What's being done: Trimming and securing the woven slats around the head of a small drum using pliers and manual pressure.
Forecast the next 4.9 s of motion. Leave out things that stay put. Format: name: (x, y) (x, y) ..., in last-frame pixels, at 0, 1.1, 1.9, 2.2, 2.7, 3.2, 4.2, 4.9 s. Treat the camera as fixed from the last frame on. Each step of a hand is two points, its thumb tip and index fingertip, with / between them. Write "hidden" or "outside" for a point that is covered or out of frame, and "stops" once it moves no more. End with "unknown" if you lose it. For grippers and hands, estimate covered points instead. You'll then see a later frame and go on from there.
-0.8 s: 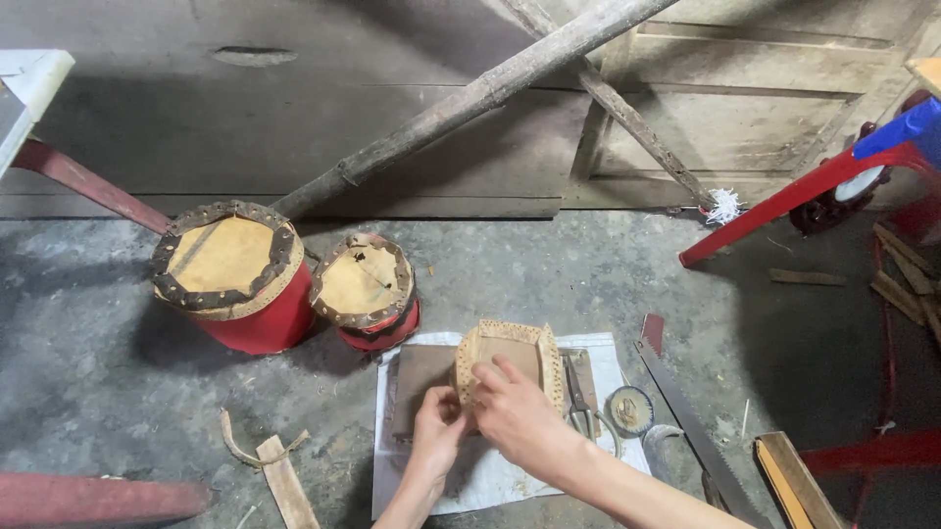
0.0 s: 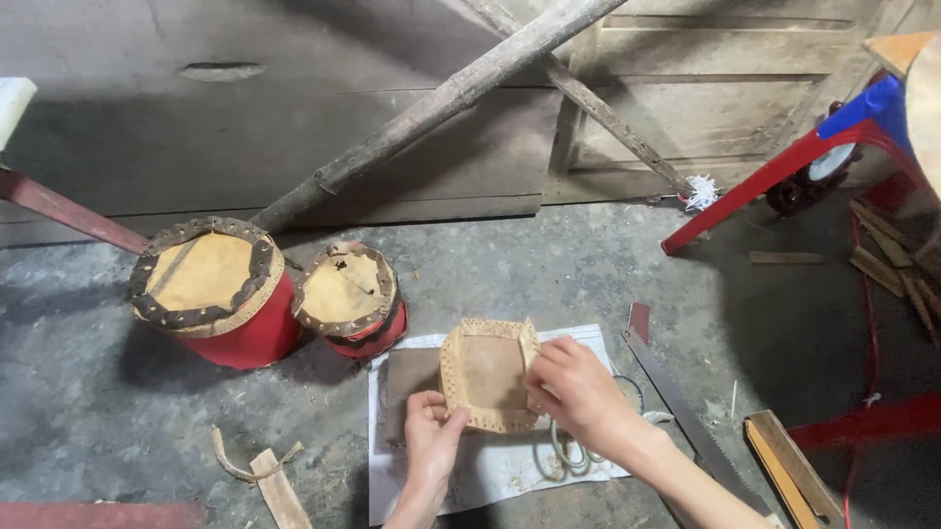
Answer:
left hand: (462, 416)/(442, 397) (522, 447)/(513, 408) (513, 446)/(506, 394) (488, 442)/(483, 400) (490, 437)/(485, 401) (480, 436)/(478, 401) (482, 439)/(491, 417) (480, 438)/(486, 431)
right hand: (532, 395)/(536, 388) (549, 419)/(542, 420) (550, 420)/(543, 420) (562, 423)/(555, 418) (520, 436)/(517, 424) (517, 430)/(515, 419) (508, 428)/(505, 415) (506, 433)/(504, 421)

